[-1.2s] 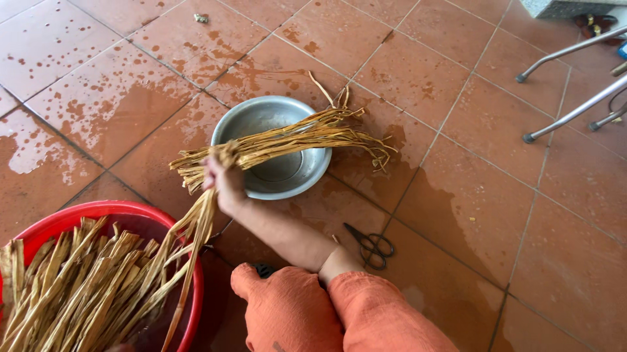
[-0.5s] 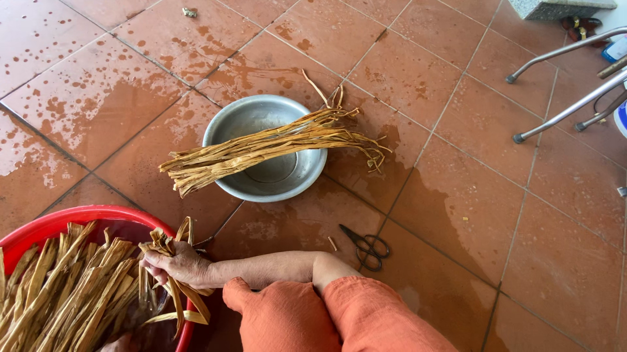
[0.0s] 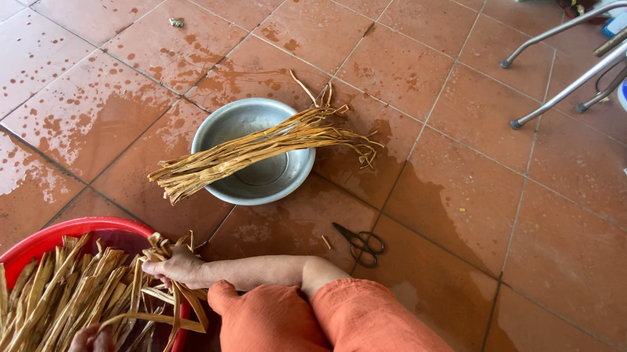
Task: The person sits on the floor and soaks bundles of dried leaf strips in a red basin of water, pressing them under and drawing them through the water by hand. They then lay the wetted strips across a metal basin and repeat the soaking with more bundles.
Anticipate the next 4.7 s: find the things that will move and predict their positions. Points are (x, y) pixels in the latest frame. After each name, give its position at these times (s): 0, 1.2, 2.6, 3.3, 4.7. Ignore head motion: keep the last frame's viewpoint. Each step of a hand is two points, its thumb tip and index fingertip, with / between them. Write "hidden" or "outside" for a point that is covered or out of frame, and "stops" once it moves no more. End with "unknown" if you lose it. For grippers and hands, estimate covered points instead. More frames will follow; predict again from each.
small bunch of dried leaf strips: (176, 288) (163, 279) (171, 291) (213, 248) (202, 324)
left hand: (110, 308)/(104, 314) (14, 334)/(9, 319) (108, 317)/(101, 313) (165, 304)/(163, 312) (155, 330)/(156, 329)
right hand: (138, 265)/(145, 270) (127, 239)/(118, 239) (137, 263)/(134, 259) (180, 212)/(178, 220) (163, 284)/(163, 291)

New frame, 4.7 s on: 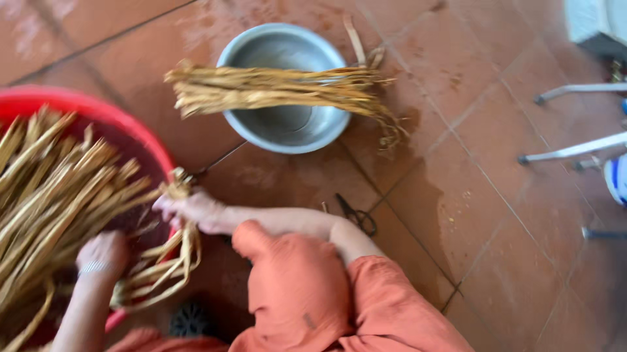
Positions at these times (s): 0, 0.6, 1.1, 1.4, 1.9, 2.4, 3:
small bunch of dried leaf strips: (181, 249) (161, 220) (158, 216) (161, 200) (177, 186) (192, 166) (189, 165)
left hand: (126, 241)/(126, 240) (122, 193)/(118, 189) (137, 198)/(131, 186) (144, 196)/(140, 184) (154, 216)/(152, 213) (124, 249)/(129, 252) (94, 258)/(97, 260)
right hand: (156, 200)/(152, 207) (134, 184)/(127, 179) (136, 183)/(128, 190) (149, 168)/(142, 174) (192, 123)/(187, 127) (243, 94)/(242, 99) (220, 89)/(216, 94)

